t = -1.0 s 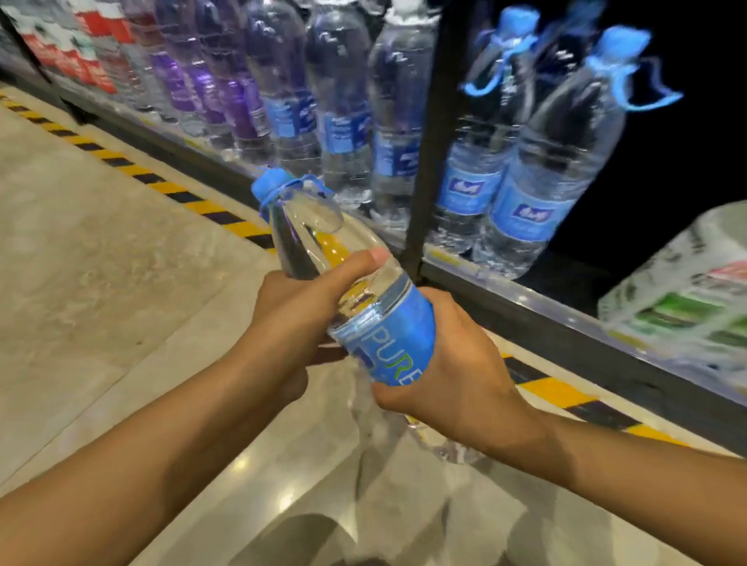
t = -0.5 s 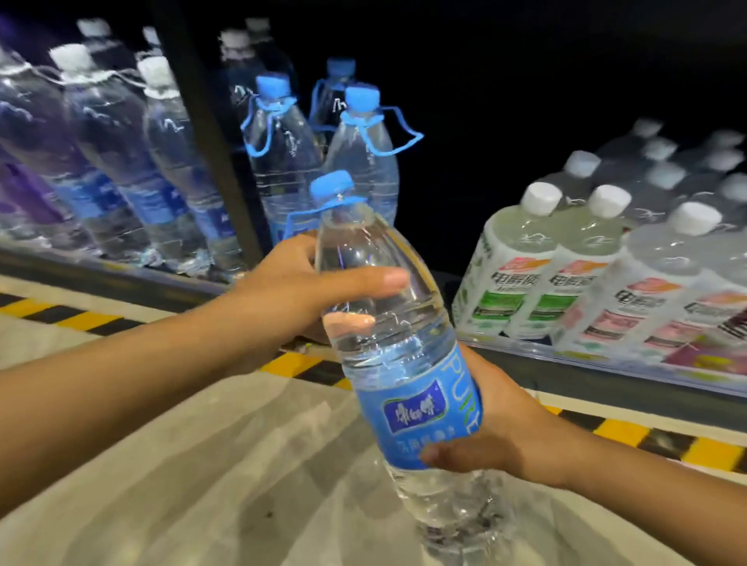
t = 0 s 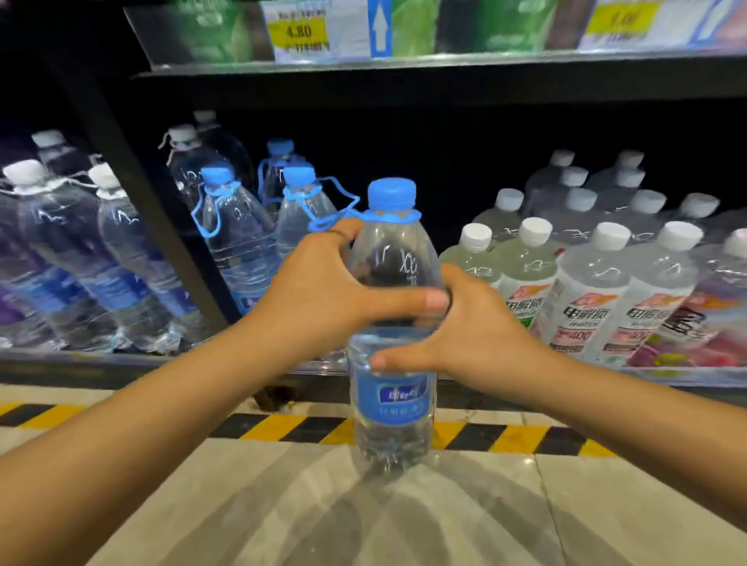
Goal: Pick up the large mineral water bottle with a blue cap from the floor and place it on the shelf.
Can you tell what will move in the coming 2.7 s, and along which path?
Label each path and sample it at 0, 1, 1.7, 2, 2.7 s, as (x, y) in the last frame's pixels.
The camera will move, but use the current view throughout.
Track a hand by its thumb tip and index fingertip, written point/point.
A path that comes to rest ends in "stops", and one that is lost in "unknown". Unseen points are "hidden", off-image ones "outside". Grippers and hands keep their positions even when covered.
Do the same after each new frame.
large clear water bottle with blue cap and blue label: (393, 333) (379, 255) (382, 275) (380, 274) (386, 273)
left hand: (445, 291)/(411, 243) (333, 256)/(304, 167) (323, 255)/(305, 161) (331, 253)/(306, 169) (318, 260)/(305, 169)
right hand: (370, 362)/(393, 284) (353, 260)/(390, 214) (359, 260)/(403, 198) (359, 231)/(382, 208) (372, 232)/(387, 204)

